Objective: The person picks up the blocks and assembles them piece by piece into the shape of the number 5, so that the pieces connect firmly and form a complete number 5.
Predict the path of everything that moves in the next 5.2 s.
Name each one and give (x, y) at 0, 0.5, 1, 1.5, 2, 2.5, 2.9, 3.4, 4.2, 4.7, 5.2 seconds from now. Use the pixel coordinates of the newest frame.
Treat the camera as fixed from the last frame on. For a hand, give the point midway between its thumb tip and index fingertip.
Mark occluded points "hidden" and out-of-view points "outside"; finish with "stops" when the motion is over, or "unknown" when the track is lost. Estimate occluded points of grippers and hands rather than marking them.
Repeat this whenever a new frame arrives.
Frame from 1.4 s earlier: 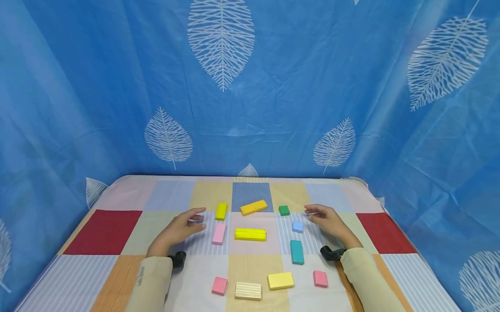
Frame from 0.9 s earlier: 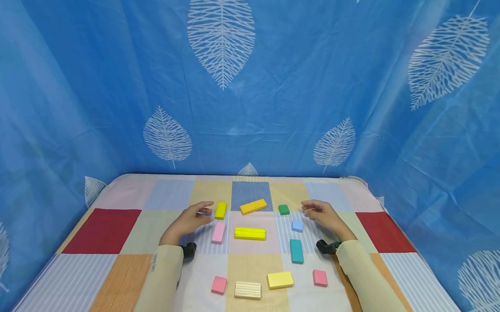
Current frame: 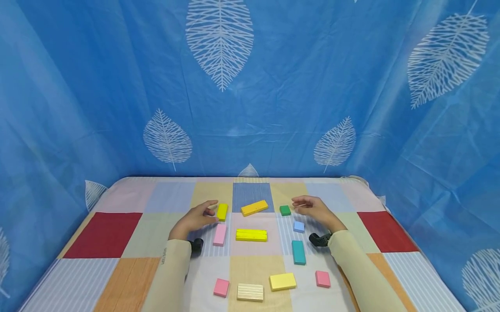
right hand: (296, 206) (289, 205) (284, 203) (277, 201) (271, 201) (265, 205) (265, 206) (266, 209) stops

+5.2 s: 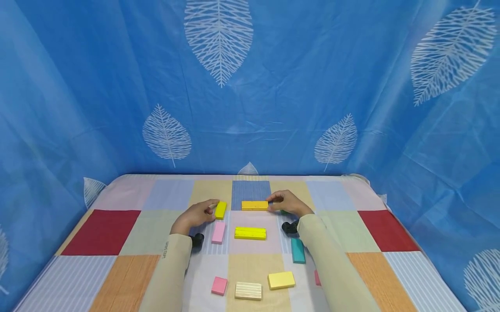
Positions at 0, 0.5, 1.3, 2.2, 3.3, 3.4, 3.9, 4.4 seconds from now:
short yellow block: (221, 210) (221, 210) (221, 208) (231, 207) (236, 208) stops
left hand: (217, 210) (217, 210) (218, 208) (228, 209) (233, 210) stops

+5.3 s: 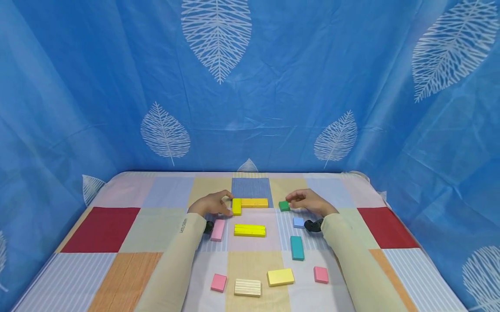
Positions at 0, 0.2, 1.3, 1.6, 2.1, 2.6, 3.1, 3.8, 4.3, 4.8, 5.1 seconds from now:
small green block: (284, 206) (284, 207) (277, 204) (276, 203) (272, 203) stops
left hand: (234, 208) (234, 208) (233, 208) (233, 208) (233, 207) (233, 208) (234, 208) (231, 204) (221, 203) (215, 217) (214, 223)
right hand: (289, 203) (290, 206) (283, 205) (281, 204) (278, 203) (277, 204) (277, 203) (277, 199) (277, 194) (282, 196) (276, 202)

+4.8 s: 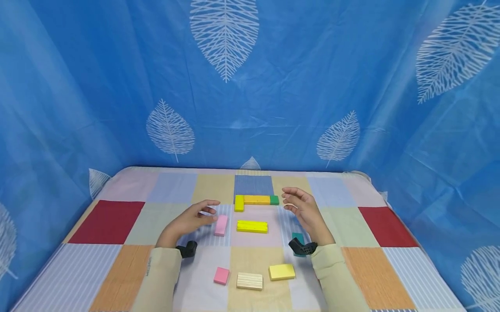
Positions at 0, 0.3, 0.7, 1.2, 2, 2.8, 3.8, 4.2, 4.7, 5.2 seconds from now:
light pink rectangular block: (221, 225) (221, 225) (221, 225) (221, 225) (221, 225) (229, 223) (237, 221) stops
long yellow block: (252, 226) (252, 226) (252, 226) (252, 227) (253, 226) (259, 224) stops
left hand: (219, 213) (218, 220) (218, 226) (218, 227) (217, 226) (225, 225) (232, 222) stops
right hand: (285, 194) (279, 200) (270, 214) (267, 227) (268, 227) (274, 225) stops

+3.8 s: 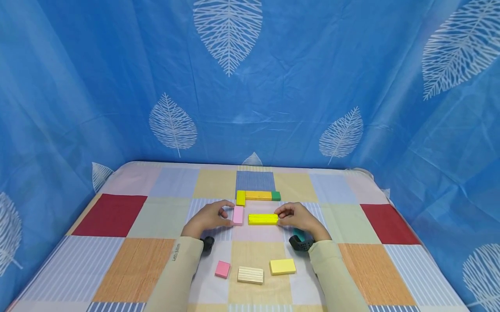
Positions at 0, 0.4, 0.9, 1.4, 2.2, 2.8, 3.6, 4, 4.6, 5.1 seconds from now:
right hand: (278, 221) (278, 220) (278, 220) (278, 219) (275, 216) (275, 215) (275, 215) (275, 215) (281, 206) (300, 201)

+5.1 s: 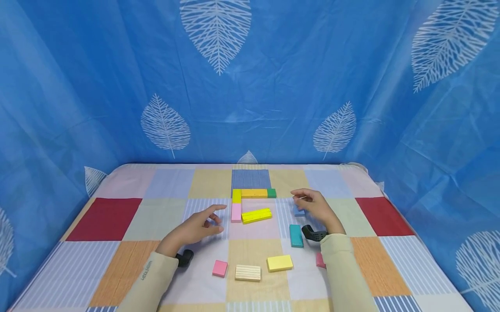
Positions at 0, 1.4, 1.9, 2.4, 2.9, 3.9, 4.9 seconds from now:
small light blue block: (299, 211) (297, 211) (290, 211) (286, 212) (282, 213) (278, 214) (276, 214)
left hand: (226, 221) (216, 270) stops
right hand: (295, 198) (303, 212) (297, 213) (292, 214) (288, 215) (283, 216) (283, 213)

